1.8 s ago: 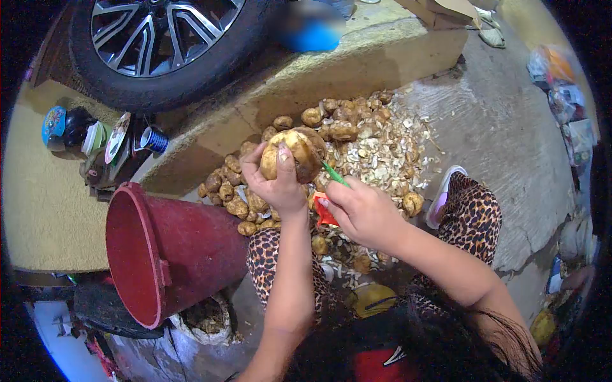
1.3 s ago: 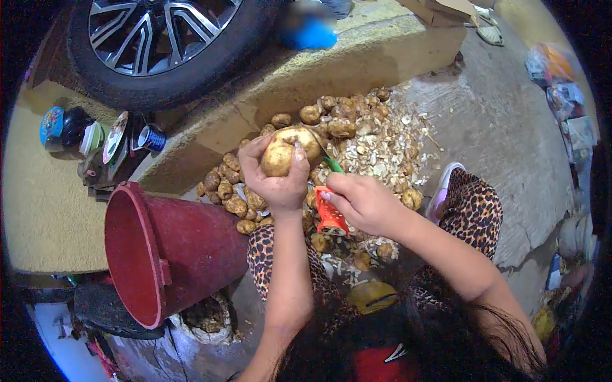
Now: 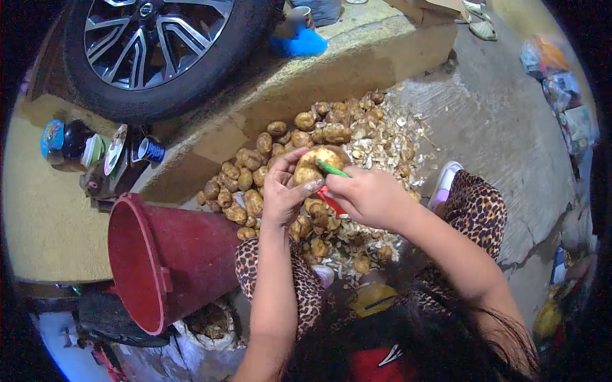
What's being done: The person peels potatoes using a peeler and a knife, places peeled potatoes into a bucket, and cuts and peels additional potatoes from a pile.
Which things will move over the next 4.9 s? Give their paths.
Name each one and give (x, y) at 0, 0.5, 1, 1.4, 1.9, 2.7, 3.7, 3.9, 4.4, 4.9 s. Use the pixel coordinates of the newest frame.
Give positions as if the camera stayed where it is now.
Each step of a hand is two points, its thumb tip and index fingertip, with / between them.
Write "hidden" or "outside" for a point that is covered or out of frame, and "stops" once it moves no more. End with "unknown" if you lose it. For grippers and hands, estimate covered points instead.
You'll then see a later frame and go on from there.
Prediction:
large cracked potato: (320, 168) (307, 163) (296, 177) (299, 180) (295, 181) (296, 176) (306, 176) (308, 178) (294, 167) (311, 186)
green-handled knife: (334, 171) (348, 176) (339, 188) (341, 186) (340, 184) (338, 180) (347, 185) (349, 187) (364, 185) (361, 190)
orange plastic peeler: (332, 201) (351, 208) (340, 213) (344, 214) (338, 209) (335, 201) (365, 224) (368, 225) (376, 236) (374, 245)
left hand: (318, 181)/(305, 149) (306, 173)/(302, 159) (315, 196)/(284, 160) (318, 194)/(283, 162) (314, 191)/(278, 167) (315, 188)/(281, 167) (320, 195)/(295, 158) (322, 198)/(298, 157) (310, 179)/(280, 150) (319, 213)/(303, 158)
right hand: (333, 198)/(340, 191) (351, 204)/(356, 196) (346, 215)/(350, 208) (345, 213)/(351, 206) (342, 208)/(341, 200) (342, 205)/(346, 199) (358, 215)/(366, 209) (362, 216)/(370, 210) (370, 219)/(379, 215) (370, 221)/(381, 220)

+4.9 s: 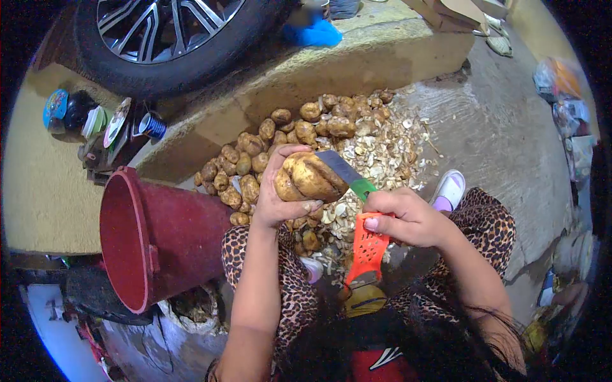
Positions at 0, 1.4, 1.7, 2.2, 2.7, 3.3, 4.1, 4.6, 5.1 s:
large cracked potato: (310, 178) (314, 172) (310, 176) (313, 170) (306, 160) (308, 162) (313, 164) (314, 164) (308, 157)
green-handled knife: (361, 187) (351, 183) (355, 187) (354, 183) (368, 175) (360, 176) (359, 181) (360, 183) (372, 165)
orange plastic peeler: (369, 247) (348, 238) (368, 245) (360, 240) (365, 220) (360, 232) (360, 238) (365, 239) (377, 227)
left hand: (315, 207)/(304, 148) (324, 192)/(312, 154) (320, 195)/(309, 157) (323, 187)/(311, 150) (315, 176)/(298, 143) (306, 175)/(304, 139) (314, 174)/(310, 141) (315, 173)/(313, 143) (306, 171)/(303, 134)
right hand: (368, 221)/(380, 222) (346, 209)/(351, 219) (358, 209)/(361, 221) (353, 202)/(352, 213) (365, 203)/(374, 203) (360, 204)/(368, 209) (355, 212)/(366, 214) (358, 208)/(364, 219) (374, 200)/(382, 201)

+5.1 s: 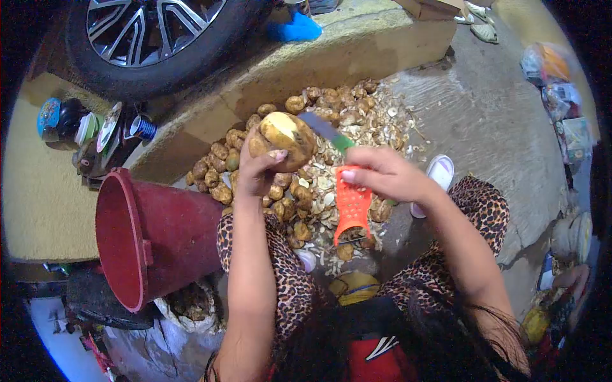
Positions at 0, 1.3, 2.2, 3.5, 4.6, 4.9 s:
large cracked potato: (283, 141) (289, 139) (291, 144) (295, 146) (301, 148) (290, 144)
green-handled knife: (342, 143) (332, 156) (333, 150) (330, 160) (330, 158) (337, 149)
orange plastic peeler: (352, 203) (330, 183) (341, 183) (329, 212) (346, 212) (352, 205)
left hand: (280, 153)/(278, 120) (293, 147)/(281, 128) (296, 151)/(281, 131) (297, 154)/(291, 129) (305, 163)/(297, 131) (303, 163)/(280, 125)
right hand: (346, 176)/(356, 179) (333, 180)/(332, 171) (338, 176)/(343, 170) (325, 182)/(333, 195) (337, 177)/(338, 188) (344, 167)/(348, 181)

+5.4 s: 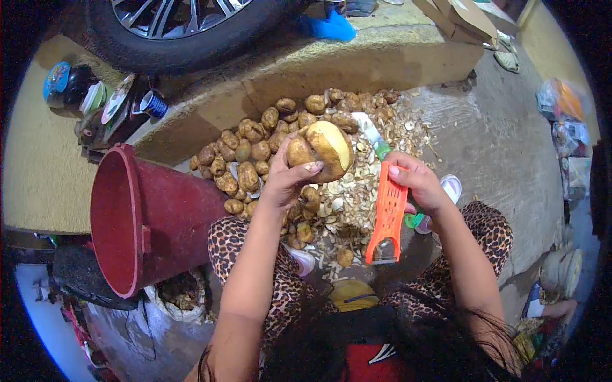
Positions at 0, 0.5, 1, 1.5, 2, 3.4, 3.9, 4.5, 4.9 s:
large cracked potato: (320, 152) (320, 145) (308, 152) (319, 158) (318, 165) (319, 162) (325, 158) (319, 161) (322, 166)
green-handled knife: (383, 152) (376, 152) (357, 159) (354, 168) (365, 177) (365, 176) (357, 193) (347, 195) (345, 192)
orange plastic peeler: (389, 210) (379, 209) (365, 218) (359, 223) (371, 221) (367, 218) (349, 210) (337, 207) (335, 206)
left hand: (318, 166)/(306, 132) (282, 141)/(317, 132) (271, 141)/(307, 133) (298, 161)/(316, 144) (323, 189)/(321, 140) (327, 186)/(321, 143) (324, 191)/(325, 132) (328, 195)/(317, 134) (327, 198)/(318, 137)
right hand: (389, 166)/(386, 181) (380, 168)/(378, 182) (360, 175)/(364, 190) (353, 197)/(361, 203) (367, 208)/(377, 205) (365, 207)/(373, 203) (358, 216)/(364, 211) (351, 216)/(342, 204) (348, 214)/(341, 205)

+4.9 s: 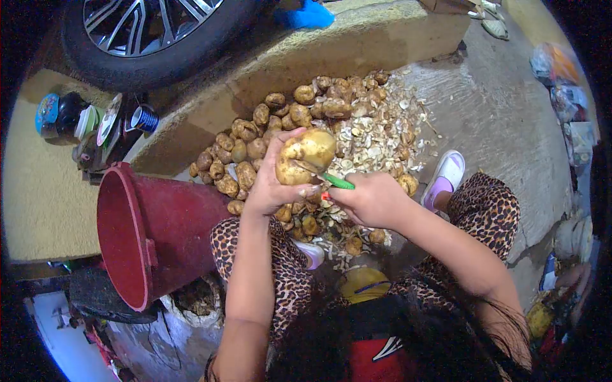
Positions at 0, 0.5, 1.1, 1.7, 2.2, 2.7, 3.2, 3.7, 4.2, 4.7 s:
large cracked potato: (306, 157) (299, 148) (311, 141) (285, 146) (282, 145) (284, 145) (287, 138) (283, 138) (296, 150) (299, 154)
green-handled knife: (336, 180) (331, 165) (341, 162) (334, 168) (330, 173) (331, 170) (325, 162) (338, 160) (337, 165) (335, 168)
orange plastic peeler: (327, 197) (333, 191) (335, 182) (339, 195) (339, 207) (328, 190) (319, 176) (323, 189) (343, 207) (347, 209)
left hand: (314, 189)/(300, 128) (313, 174)/(293, 129) (320, 157)/(298, 126) (285, 166)/(278, 131) (284, 175)/(274, 125) (297, 169)/(275, 122) (291, 154)/(278, 134) (288, 159)/(287, 127) (275, 159)/(295, 139) (286, 164)/(288, 136)
right hand: (342, 204)/(334, 194) (337, 192)/(339, 185) (345, 188)/(343, 180) (341, 194)/(347, 186) (340, 202)/(342, 193) (340, 195)/(342, 188) (334, 184)/(327, 176) (328, 184)/(335, 181) (341, 195)/(350, 190) (342, 194)/(351, 190)

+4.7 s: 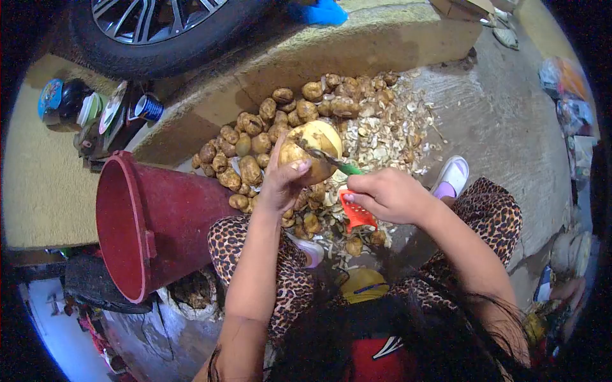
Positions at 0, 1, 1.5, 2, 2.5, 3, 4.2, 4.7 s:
large cracked potato: (311, 153) (303, 145) (299, 141) (297, 135) (295, 132) (301, 135) stops
green-handled knife: (347, 169) (345, 170) (338, 161) (341, 158) (337, 163) (337, 165) (336, 157) (341, 160)
orange plastic peeler: (357, 211) (353, 222) (350, 214) (342, 196) (333, 191) (330, 187) (347, 205) (333, 173)
left hand: (298, 163)/(299, 133) (288, 146)/(305, 133) (283, 139)/(301, 127) (274, 139)/(293, 121) (272, 132)/(295, 113) (295, 144)/(290, 121) (283, 133)/(301, 122) (289, 133)/(298, 123)
right hand: (353, 196)/(362, 192) (346, 200)/(359, 200) (340, 193)/(351, 191) (342, 188)/(352, 184) (341, 191)/(347, 185) (342, 191)/(339, 183) (338, 187)/(340, 183) (350, 183)/(344, 176)

